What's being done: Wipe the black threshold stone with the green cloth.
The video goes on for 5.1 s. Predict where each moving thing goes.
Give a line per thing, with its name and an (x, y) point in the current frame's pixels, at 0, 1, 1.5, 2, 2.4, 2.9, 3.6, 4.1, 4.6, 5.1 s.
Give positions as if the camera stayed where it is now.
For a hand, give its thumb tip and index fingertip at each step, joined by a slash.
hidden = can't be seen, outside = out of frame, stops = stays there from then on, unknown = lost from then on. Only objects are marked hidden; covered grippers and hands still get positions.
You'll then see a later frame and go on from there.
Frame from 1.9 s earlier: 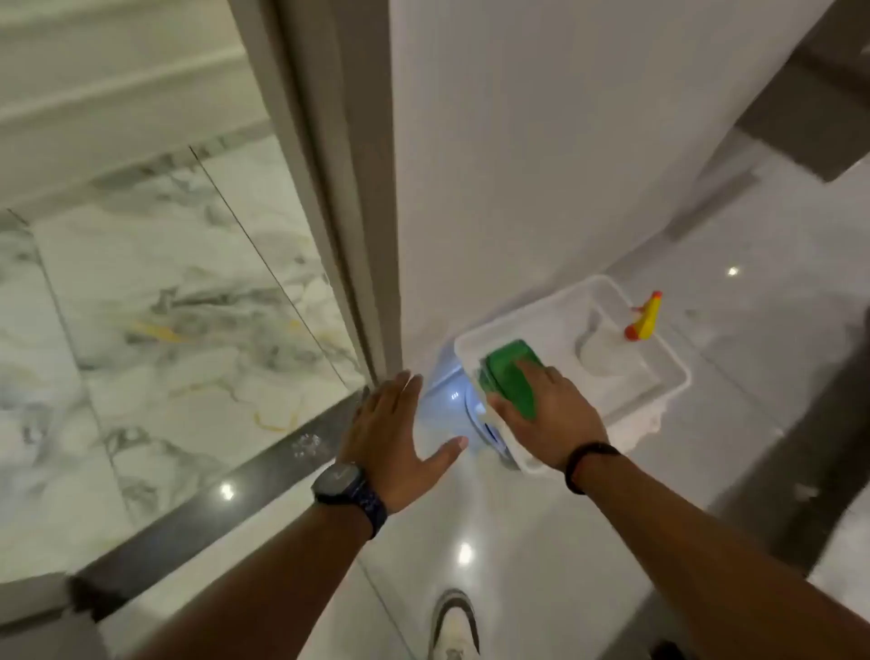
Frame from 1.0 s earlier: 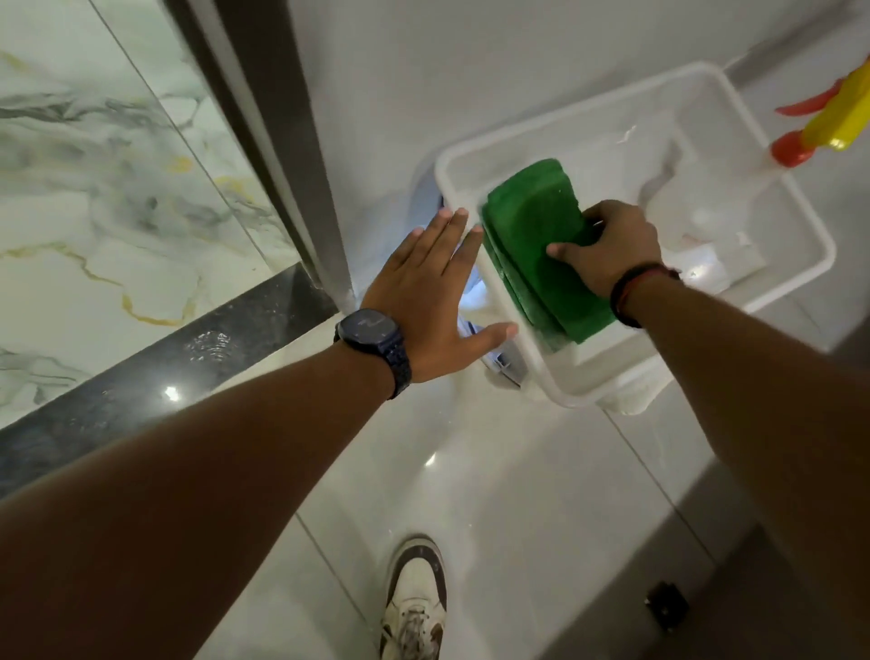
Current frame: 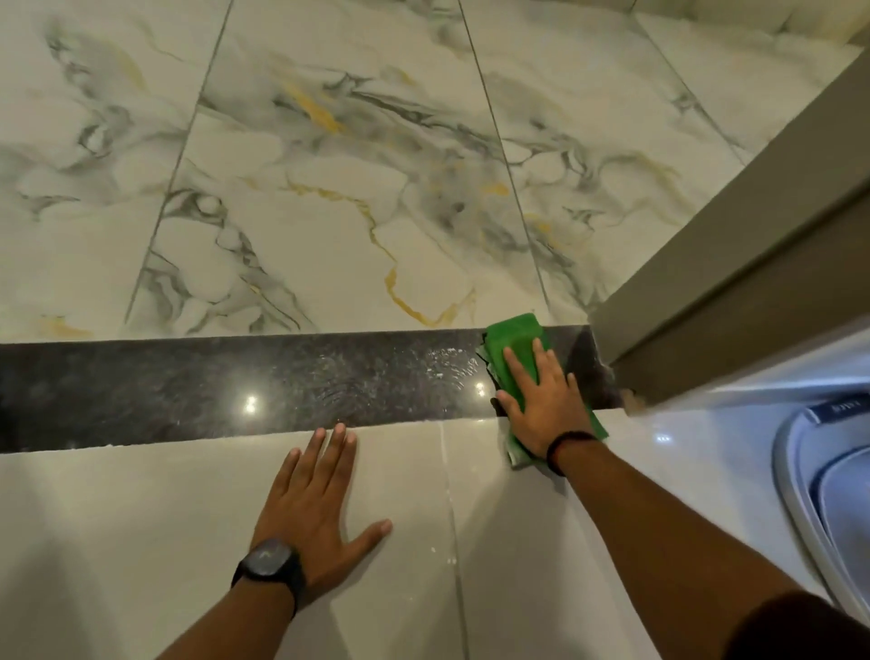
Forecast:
green cloth: (536, 385) (498, 359) (484, 401) (381, 372) (429, 388) (309, 403) (245, 404) (187, 371) (188, 364) (145, 383)
left hand: (388, 513)/(345, 430) (379, 511)/(351, 434) (345, 502)/(316, 431) (341, 501)/(303, 427) (220, 484)/(165, 433) (186, 490)/(127, 439) (119, 488)/(46, 450) (107, 487)/(24, 449) (106, 487)/(17, 449) (104, 490)/(3, 457)
right hand: (501, 389)/(510, 345) (468, 357)/(479, 325) (462, 415)/(456, 377) (352, 384)/(350, 346) (403, 397)/(400, 360) (292, 433)/(275, 397) (231, 439)/(209, 403) (154, 395)/(139, 353) (158, 384)/(147, 344) (132, 412)/(102, 387)

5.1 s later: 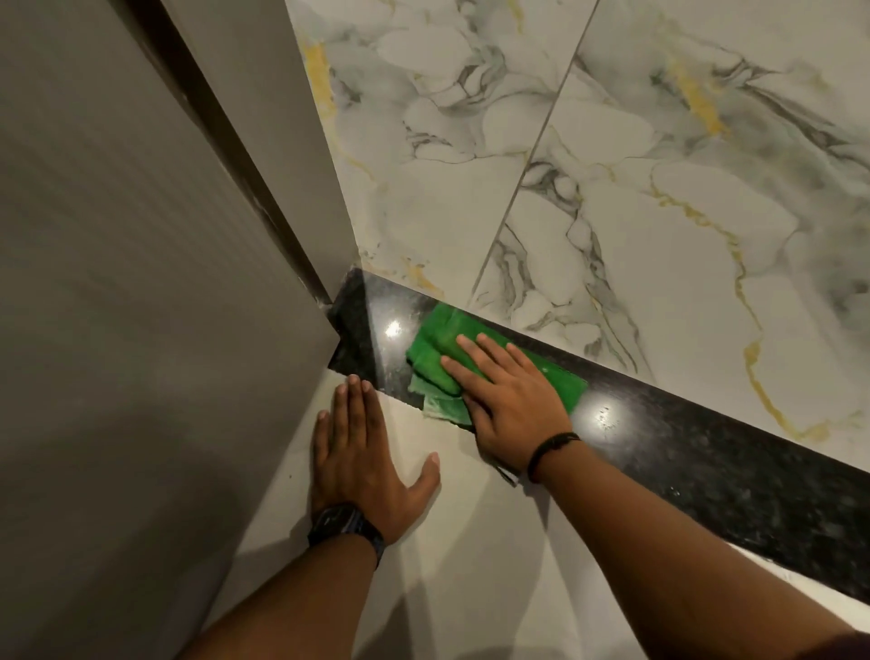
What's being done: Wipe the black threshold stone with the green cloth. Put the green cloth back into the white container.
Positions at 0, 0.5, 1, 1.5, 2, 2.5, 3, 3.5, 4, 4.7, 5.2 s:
green cloth: (489, 374) (441, 373) (515, 409) (606, 466) (769, 564) outside outside outside outside hidden hidden
left hand: (429, 460)/(361, 388) (424, 462)/(354, 389) (434, 452)/(356, 386) (500, 490)/(407, 421) (691, 606)/(593, 500) (749, 624)/(649, 512) (751, 640)/(661, 518) outside/(673, 533) outside/(755, 587) unknown
right hand: (469, 396)/(448, 358) (426, 399)/(398, 364) (497, 439)/(472, 398) (583, 490)/(562, 445) (742, 585)/(715, 533) outside outside outside outside unknown

